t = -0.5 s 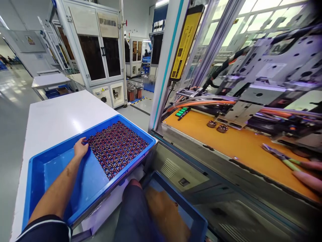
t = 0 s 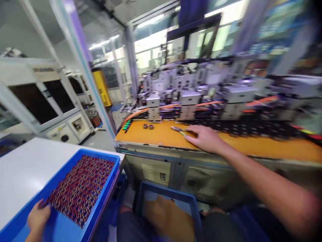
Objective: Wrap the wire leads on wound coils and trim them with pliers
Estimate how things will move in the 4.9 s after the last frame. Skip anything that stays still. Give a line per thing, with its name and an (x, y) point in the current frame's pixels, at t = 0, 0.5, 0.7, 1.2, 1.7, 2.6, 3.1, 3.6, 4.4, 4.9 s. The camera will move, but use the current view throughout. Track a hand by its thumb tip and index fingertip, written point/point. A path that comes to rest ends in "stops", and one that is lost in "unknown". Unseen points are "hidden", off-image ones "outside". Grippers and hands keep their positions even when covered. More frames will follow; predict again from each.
pliers with green and black handles: (185, 132) (189, 128) (188, 130) (188, 130) (189, 130) (195, 136) stops
copper-wound ring coil: (145, 126) (145, 126) (145, 126) (143, 125) (148, 141) (177, 226) (178, 222) (186, 235) (188, 236) outside
right hand: (185, 135)/(184, 132) (188, 133)/(189, 131) (187, 134)/(188, 131) (187, 134)/(189, 131) (186, 134)/(188, 131) (210, 240)/(189, 226) outside (195, 240)/outside (214, 239)/outside outside

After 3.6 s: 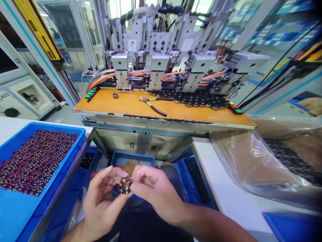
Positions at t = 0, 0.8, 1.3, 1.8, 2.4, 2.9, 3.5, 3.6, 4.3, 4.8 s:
copper-wound ring coil: (126, 186) (127, 186) (131, 191) (134, 198) (132, 202) (135, 206) (133, 211) (132, 211) stops
left hand: (127, 191)/(111, 167) (127, 192)/(126, 176) (133, 197)/(133, 181) (136, 209)/(137, 188) (136, 217)/(134, 192) (140, 221)/(138, 199) (137, 240)/(138, 200) outside/(137, 200) outside/(134, 209) outside/(136, 209)
right hand: (128, 188)/(136, 189) (143, 183)/(145, 190) (141, 186)/(149, 195) (143, 194)/(146, 188) (138, 188)/(148, 195) (142, 200)/(146, 210) (141, 204)/(145, 216) (140, 205)/(145, 217) (155, 213)/(144, 210) (146, 218)/(139, 215)

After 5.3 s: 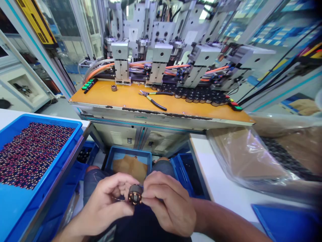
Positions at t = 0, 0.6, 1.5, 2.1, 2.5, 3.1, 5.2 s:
copper-wound ring coil: (135, 195) (135, 196) (134, 195) (133, 180) (135, 192) (132, 181) (150, 169)
left hand: (137, 212)/(139, 183) (118, 235)/(115, 203) (113, 216)/(117, 187) (131, 204)/(123, 184) (127, 187)/(142, 187) (115, 194)/(120, 177) (145, 181)/(145, 165)
right hand: (147, 197)/(143, 200) (149, 193)/(144, 197) (146, 189)/(143, 192) (147, 179)/(143, 182) (146, 191)/(142, 192) (147, 179)/(143, 185) (161, 182)/(153, 171)

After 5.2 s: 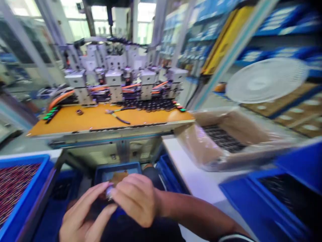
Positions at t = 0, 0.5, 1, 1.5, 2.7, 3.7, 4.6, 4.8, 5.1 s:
pliers with green and black handles: (118, 114) (118, 114) (118, 114) (118, 114) (128, 142) (112, 224) (117, 218) (115, 225) (111, 230)
copper-wound ring coil: (110, 193) (101, 203) (94, 204) (93, 216) (65, 208) (75, 209) (74, 215) (76, 214) (77, 214)
left hand: (109, 208)/(106, 191) (104, 212)/(103, 196) (97, 210)/(95, 200) (95, 221)/(98, 209) (64, 218)/(62, 211) (74, 220)/(76, 210) (72, 228)/(58, 230) (73, 231)/(48, 235) (72, 234)/(50, 235)
right hand: (116, 205)/(109, 195) (105, 210)/(105, 214) (118, 188)/(120, 197) (102, 211)/(104, 211) (129, 151)/(119, 140) outside/(90, 240) (118, 241)/(99, 210) outside/(96, 216) outside/(88, 225)

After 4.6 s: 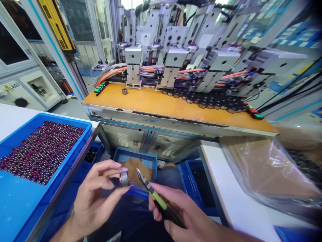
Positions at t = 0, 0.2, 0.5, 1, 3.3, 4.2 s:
pliers with green and black handles: (159, 200) (161, 207) (158, 210) (154, 208) hidden (156, 95)
copper-wound ring coil: (125, 91) (125, 91) (125, 91) (125, 91) (125, 91) (122, 112)
left hand: (119, 188)/(117, 187) (119, 191)/(111, 187) (117, 192)/(111, 187) (118, 193)/(111, 189) outside (130, 112)/(117, 91)
right hand: (162, 222)/(144, 185) (165, 232)/(145, 190) (165, 240)/(140, 195) (156, 241)/(136, 197) unknown

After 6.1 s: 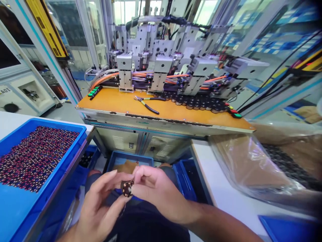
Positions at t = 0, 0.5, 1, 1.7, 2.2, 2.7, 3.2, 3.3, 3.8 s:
copper-wound ring coil: (127, 188) (129, 190) (130, 199) (128, 201) (129, 205) (125, 205) (126, 209) (124, 209) (126, 211)
left hand: (123, 197)/(115, 172) (131, 205)/(130, 182) (131, 209)/(133, 189) (128, 213)/(131, 190) (130, 220)/(131, 197) (128, 229)/(130, 195) (127, 236)/(130, 203) (123, 236)/(129, 203) (120, 232)/(131, 205)
right hand: (129, 190)/(138, 188) (133, 184)/(140, 190) (138, 197)/(147, 197) (129, 188)/(137, 193) (136, 196)/(138, 208) (136, 204)/(139, 211) (137, 220)/(141, 228) (144, 215)/(142, 212) (148, 221)/(137, 215)

